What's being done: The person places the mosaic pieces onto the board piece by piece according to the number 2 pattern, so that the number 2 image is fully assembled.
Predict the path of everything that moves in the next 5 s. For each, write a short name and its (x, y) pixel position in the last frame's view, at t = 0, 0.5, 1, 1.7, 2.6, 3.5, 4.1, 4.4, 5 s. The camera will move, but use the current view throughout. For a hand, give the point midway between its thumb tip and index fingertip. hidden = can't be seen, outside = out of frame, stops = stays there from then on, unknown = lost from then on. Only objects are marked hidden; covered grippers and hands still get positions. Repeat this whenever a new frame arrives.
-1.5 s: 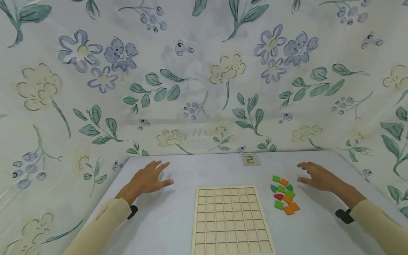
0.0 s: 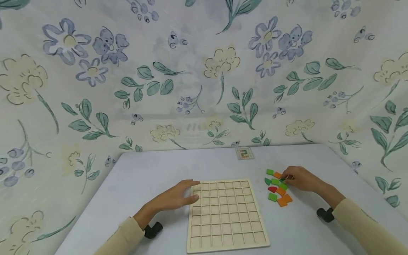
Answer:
dark green quarter-circle mosaic piece: (282, 180) (283, 181) (282, 180) (282, 180) (284, 180) (275, 176) (263, 175) (256, 176) (245, 179)
left hand: (189, 189) (185, 200) unknown
right hand: (270, 181) (270, 182) (271, 180) (270, 182) (272, 181) (263, 178) (251, 176) (245, 176) (234, 179)

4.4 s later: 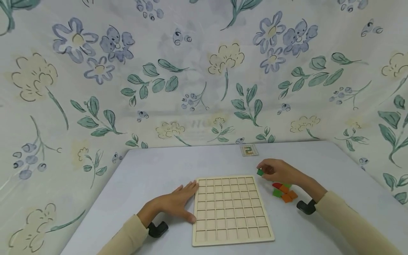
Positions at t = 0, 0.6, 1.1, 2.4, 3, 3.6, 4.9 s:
dark green quarter-circle mosaic piece: (260, 172) (249, 175) (241, 175) (235, 185) stops
right hand: (249, 173) (238, 175) (229, 175) (223, 185) (223, 187) (222, 187) (227, 184)

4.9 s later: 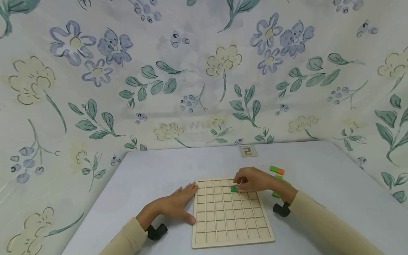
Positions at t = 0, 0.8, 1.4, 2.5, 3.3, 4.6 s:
light green square mosaic piece: (273, 169) (273, 169) (273, 169) (272, 169) (272, 168) (263, 171)
right hand: (226, 185) (254, 167) (262, 165) (260, 170) (260, 170) (252, 171)

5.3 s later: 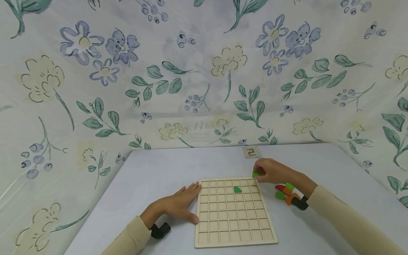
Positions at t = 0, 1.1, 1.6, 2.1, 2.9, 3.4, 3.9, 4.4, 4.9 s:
light green square mosaic piece: (256, 174) (236, 179) (232, 181) (228, 184) (229, 187) stops
right hand: (245, 176) (226, 180) (221, 182) (218, 184) (218, 188) stops

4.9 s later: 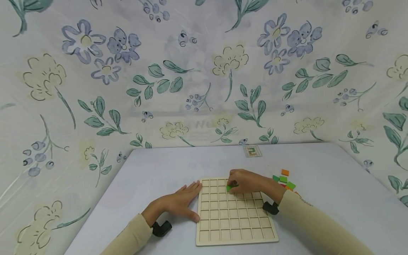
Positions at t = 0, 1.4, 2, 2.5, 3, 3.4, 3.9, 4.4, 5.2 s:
right hand: (218, 190) (250, 167) (270, 166) (273, 171) (271, 173) (271, 173) (272, 173) (272, 172) (265, 171)

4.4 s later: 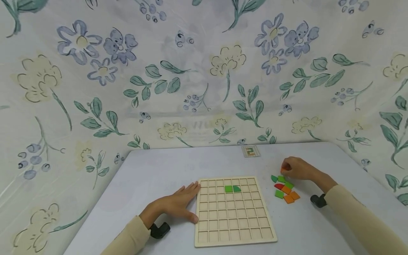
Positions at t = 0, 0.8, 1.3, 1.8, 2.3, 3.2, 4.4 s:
orange square mosaic piece: (282, 171) (277, 170) (270, 170) (264, 170) (253, 171) (231, 178) (220, 188)
right hand: (270, 172) (264, 171) (258, 171) (251, 171) (241, 172) (219, 179) (208, 188)

